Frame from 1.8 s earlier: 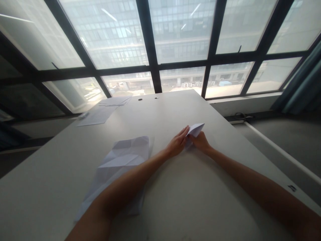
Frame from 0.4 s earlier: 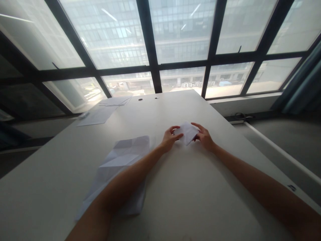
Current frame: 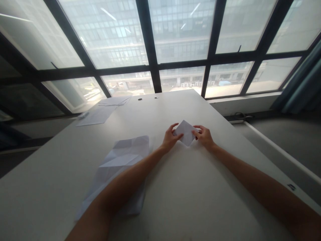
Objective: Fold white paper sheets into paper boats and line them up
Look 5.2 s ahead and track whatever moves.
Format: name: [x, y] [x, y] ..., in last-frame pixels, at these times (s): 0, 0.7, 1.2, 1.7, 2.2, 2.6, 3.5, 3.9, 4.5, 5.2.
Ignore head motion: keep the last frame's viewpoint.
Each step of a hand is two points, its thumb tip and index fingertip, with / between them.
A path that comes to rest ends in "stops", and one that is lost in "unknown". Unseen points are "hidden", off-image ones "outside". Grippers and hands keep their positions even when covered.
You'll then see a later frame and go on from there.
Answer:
folded white paper boat: [186, 133] [189, 142] [186, 140] [190, 137] [189, 137] [190, 139] [189, 138] [190, 138] [188, 136] [187, 136]
left hand: [185, 134]/[179, 124] [188, 144]/[188, 134] [188, 143]/[185, 130] [185, 140]/[189, 137] [185, 142]/[186, 137] [185, 147]/[193, 140] [190, 151]/[197, 143] [190, 149]/[195, 141] [185, 143]/[191, 140] [189, 145]/[191, 139]
right hand: [192, 130]/[192, 128] [192, 136]/[189, 132] [188, 140]/[186, 133] [195, 135]/[191, 132] [194, 135]/[191, 135] [193, 135]/[191, 135] [193, 135]/[191, 135] [193, 135]/[191, 135] [190, 138]/[188, 133] [193, 136]/[189, 135]

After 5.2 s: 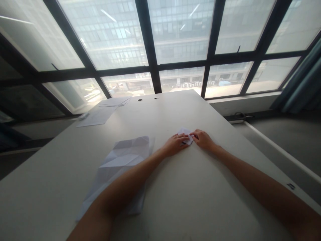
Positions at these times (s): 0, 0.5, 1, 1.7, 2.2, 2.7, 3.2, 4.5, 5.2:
folded white paper boat: [187, 137] [187, 136] [187, 137] [187, 139] [187, 142] [188, 142] [187, 143] [187, 144] [186, 133]
left hand: [189, 145]/[191, 139] [187, 142]/[192, 138] [185, 138]/[189, 137] [182, 135]/[182, 137] [180, 137]/[183, 132] [187, 144]/[189, 134] [186, 142]/[188, 136] [184, 136]/[182, 137] [180, 130]/[181, 129]

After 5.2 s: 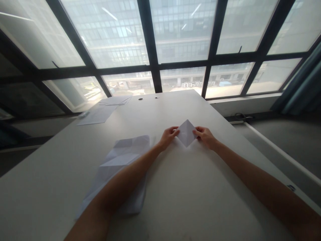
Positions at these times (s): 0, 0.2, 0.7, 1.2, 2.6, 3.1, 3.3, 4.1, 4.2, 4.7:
folded white paper boat: [187, 133] [187, 132] [188, 131] [185, 137] [187, 141] [182, 133] [182, 134] [184, 134] [184, 134] [187, 135]
left hand: [181, 130]/[181, 129] [180, 129]/[180, 125] [187, 137]/[190, 134] [188, 138]/[189, 140] [189, 140]/[185, 146] [185, 133]/[184, 139] [185, 133]/[184, 140] [183, 132]/[185, 138] [183, 132]/[186, 137] [184, 132]/[188, 138]
right hand: [192, 131]/[191, 131] [192, 131]/[191, 131] [189, 133]/[191, 133] [189, 135]/[192, 137] [194, 128]/[192, 132] [189, 135]/[190, 141] [189, 135]/[190, 141] [190, 133]/[191, 137] [190, 133]/[192, 137] [190, 132]/[190, 135]

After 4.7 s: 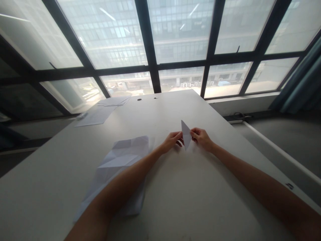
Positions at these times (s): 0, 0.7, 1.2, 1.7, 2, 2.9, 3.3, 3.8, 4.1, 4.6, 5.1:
folded white paper boat: [186, 135] [185, 133] [186, 136] [184, 136] [185, 136] [185, 135] [184, 134] [187, 141] [187, 145] [183, 135] [183, 138]
left hand: [183, 132]/[188, 138] [182, 131]/[187, 138] [187, 137]/[186, 142] [186, 138]/[185, 141] [186, 140]/[188, 138] [181, 133]/[185, 130] [184, 133]/[183, 130] [188, 142]/[185, 143] [188, 142]/[184, 146] [185, 134]/[185, 136] [185, 134]/[184, 138]
right hand: [189, 132]/[189, 135] [190, 132]/[189, 134] [189, 133]/[189, 131] [184, 138]/[186, 135] [185, 137]/[187, 132] [190, 131]/[187, 130] [190, 132]/[186, 132] [187, 135]/[191, 139] [187, 136]/[193, 141] [184, 138]/[188, 144] [184, 144]/[187, 147]

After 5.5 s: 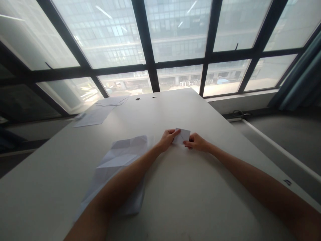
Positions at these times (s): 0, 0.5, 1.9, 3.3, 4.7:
folded white paper boat: [182, 137] [182, 137] [185, 148] [182, 134] [184, 125]
left hand: [181, 130]/[181, 136] [181, 130]/[181, 136] [187, 144]/[179, 147] [182, 131]/[182, 137] [183, 132]/[183, 138]
right hand: [184, 144]/[187, 148] [184, 143]/[187, 147] [185, 139]/[192, 142] [184, 140]/[187, 145] [187, 131]/[189, 138]

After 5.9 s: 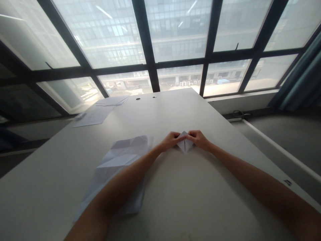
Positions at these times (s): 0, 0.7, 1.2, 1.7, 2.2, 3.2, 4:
folded white paper boat: [185, 142] [186, 141] [184, 129] [181, 126] [178, 131] [180, 134] [181, 135]
left hand: [186, 137]/[183, 142] [184, 133]/[182, 142] [173, 124]/[175, 125] [172, 124]/[172, 122] [179, 129]/[176, 123] [183, 134]/[184, 132] [184, 135]/[185, 133]
right hand: [185, 136]/[190, 140] [187, 133]/[191, 139] [197, 124]/[196, 128] [195, 124]/[195, 126] [184, 137]/[186, 140] [183, 139]/[189, 144] [183, 137]/[191, 143]

